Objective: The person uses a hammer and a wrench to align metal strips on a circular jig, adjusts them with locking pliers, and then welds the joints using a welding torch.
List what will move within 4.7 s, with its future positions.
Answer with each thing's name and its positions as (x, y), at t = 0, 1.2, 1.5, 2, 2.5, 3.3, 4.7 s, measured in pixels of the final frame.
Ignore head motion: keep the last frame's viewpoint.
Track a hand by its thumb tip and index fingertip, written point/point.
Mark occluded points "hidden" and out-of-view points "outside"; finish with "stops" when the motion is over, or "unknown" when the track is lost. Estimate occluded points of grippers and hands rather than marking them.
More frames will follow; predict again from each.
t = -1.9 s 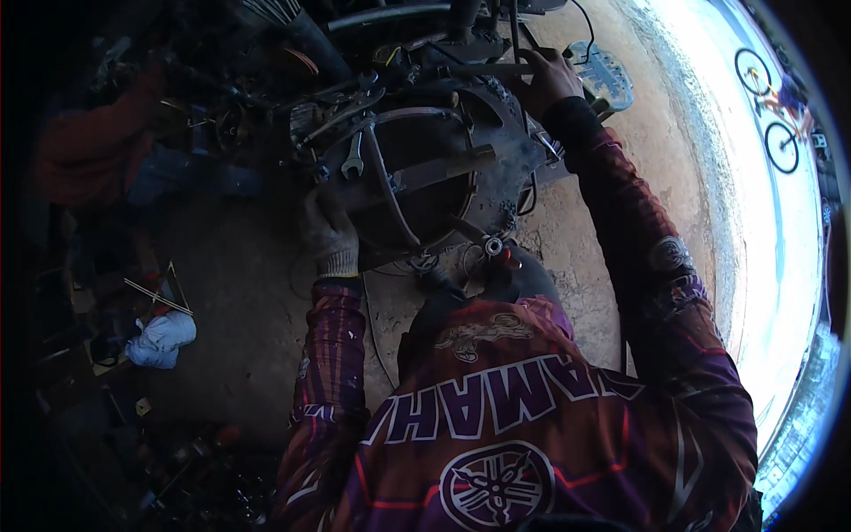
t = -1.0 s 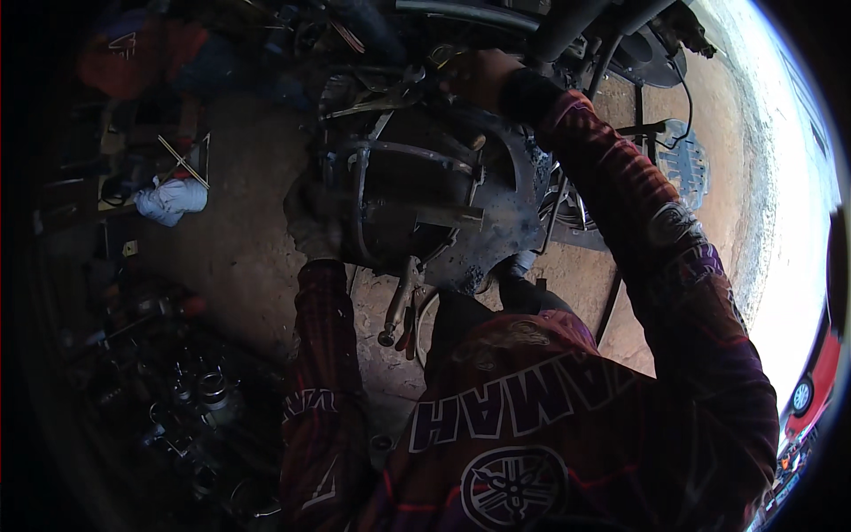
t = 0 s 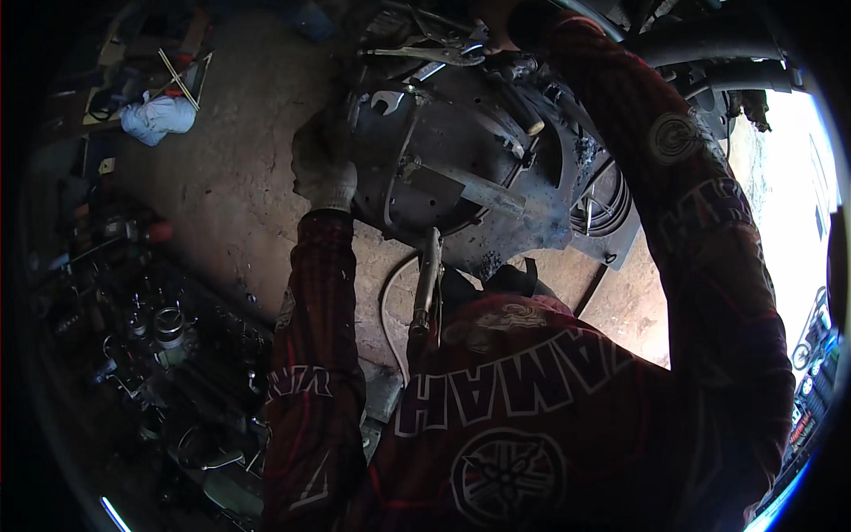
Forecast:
silver open-end wrench: (425, 72) outside (550, 25) (511, 74) (514, 41) (473, 91) (454, 91)

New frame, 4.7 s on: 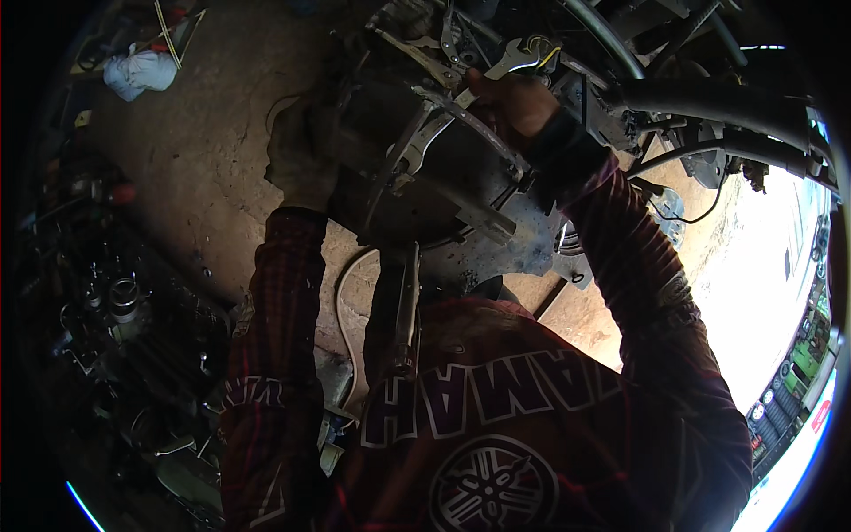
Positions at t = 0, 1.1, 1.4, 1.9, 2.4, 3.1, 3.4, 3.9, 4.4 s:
silver open-end wrench: (465, 98) (494, 102) (488, 119) (388, 93) (469, 91) (392, 92) (456, 69) (478, 97) (480, 109)
right hand: (462, 70)/(458, 87) (509, 84)/(490, 89) (502, 97)/(484, 96) (360, 55)/(382, 67) (484, 58)/(478, 75) (369, 51)/(391, 62) (450, 44)/(451, 46) (486, 98)/(481, 80) (485, 97)/(479, 102)

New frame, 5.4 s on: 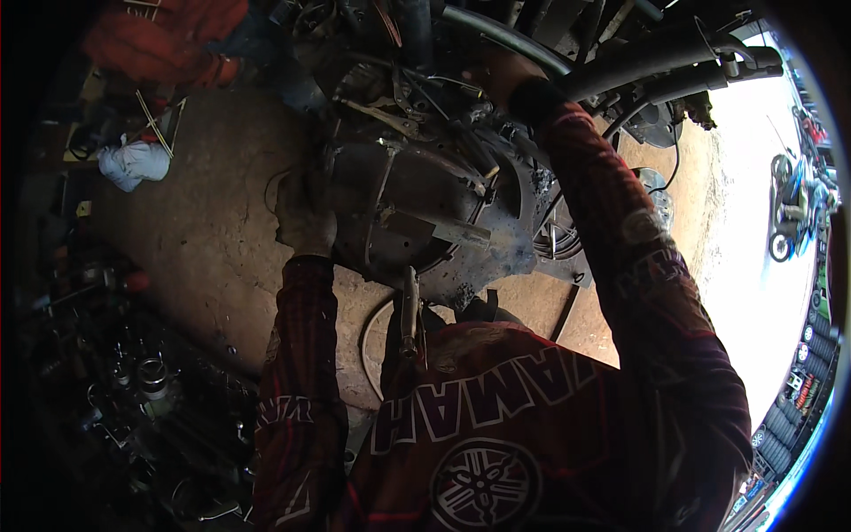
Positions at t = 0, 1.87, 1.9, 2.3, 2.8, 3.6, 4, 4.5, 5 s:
silver open-end wrench: (452, 84) (487, 87) (487, 87) (487, 87) (487, 87) (487, 87) hidden hidden hidden
silver locking pliers: (386, 120) (399, 102) (405, 104) outside (341, 311) (337, 308) (332, 302) stops
left hand: (323, 172)/(311, 162) (405, 110)/(418, 84) (404, 106)/(416, 80) (339, 21)/(357, 13) (333, 341)/(354, 321) (317, 306)/(337, 293) (308, 308)/(330, 306) (310, 309)/(336, 302) (310, 302)/(343, 299)
right hand: (467, 76)/(474, 63) (496, 389)/(505, 387) (495, 388)/(504, 385) (481, 384)/(491, 376) (327, 389)/(418, 357) (302, 331)/(316, 307) (313, 311)/(313, 291) (321, 312)/(314, 297) (290, 301)/(286, 299)

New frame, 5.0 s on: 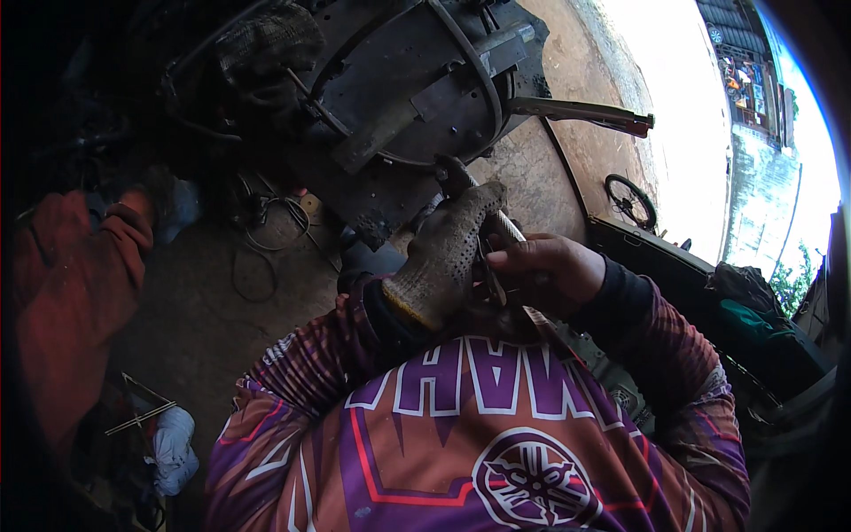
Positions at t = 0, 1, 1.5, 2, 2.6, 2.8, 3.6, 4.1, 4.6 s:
left hand: (496, 234)/(498, 199) (511, 237)/(498, 207) (514, 252)/(501, 204) (524, 233)/(518, 203) (504, 189)/(505, 196) (503, 190)/(505, 199) (505, 197)/(508, 203) (506, 196)/(511, 204) (505, 217)/(508, 203)
right hand: (497, 253)/(483, 262) (504, 291)/(488, 282) (509, 298)/(482, 280) (527, 244)/(535, 288) (534, 279)/(559, 275) (531, 293)/(553, 285) (531, 286)/(549, 282) (537, 275)/(541, 246) (527, 235)/(492, 239)

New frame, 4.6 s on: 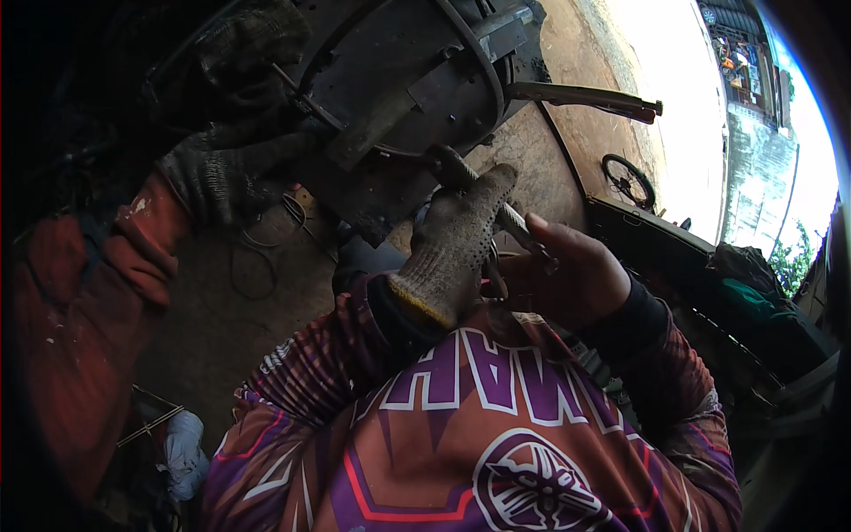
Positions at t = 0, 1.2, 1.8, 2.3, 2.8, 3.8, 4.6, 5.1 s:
silver locking pliers: (493, 207) (484, 207) (485, 206) (480, 209) (479, 202) (514, 215) (493, 208) (492, 205)
left hand: (508, 208)/(509, 192) (507, 229)/(505, 197) (500, 237)/(495, 194) (457, 174)/(505, 202) (453, 203)/(502, 202) (524, 200)/(517, 200) (501, 225)/(492, 190) (508, 217)/(498, 195)
right hand: (531, 227)/(494, 231) (503, 294)/(490, 287) (518, 267)/(511, 223) (505, 262)/(495, 208) (500, 275)/(505, 219) (578, 276)/(567, 264) (513, 252)/(487, 259) (513, 251)/(488, 261)

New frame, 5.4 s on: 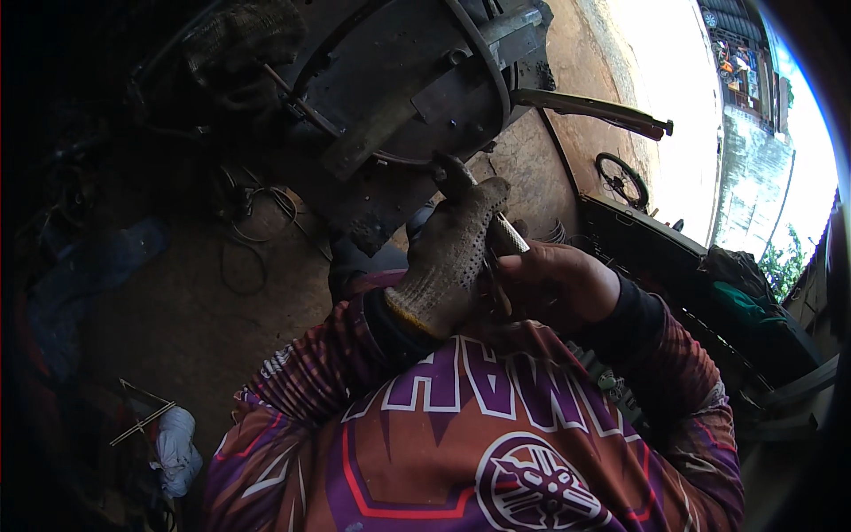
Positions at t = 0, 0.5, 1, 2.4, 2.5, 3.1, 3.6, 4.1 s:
silver locking pliers: (488, 213) (486, 214) (488, 220) (494, 239) stops
left hand: (519, 230)/(501, 209) (507, 228)/(496, 191) (500, 214)/(499, 206) (466, 193)/(490, 205) (461, 190)/(486, 206) (376, 200)/(385, 184) (348, 225)/(320, 216) (364, 184)/(343, 165)
right hand: (508, 265)/(483, 270) (508, 302)/(483, 289) (506, 308)/(496, 296) (615, 218)/(613, 174) (626, 205)/(621, 166) (617, 132)/(594, 93) (550, 114)/(531, 110) (604, 17)/(579, 7)

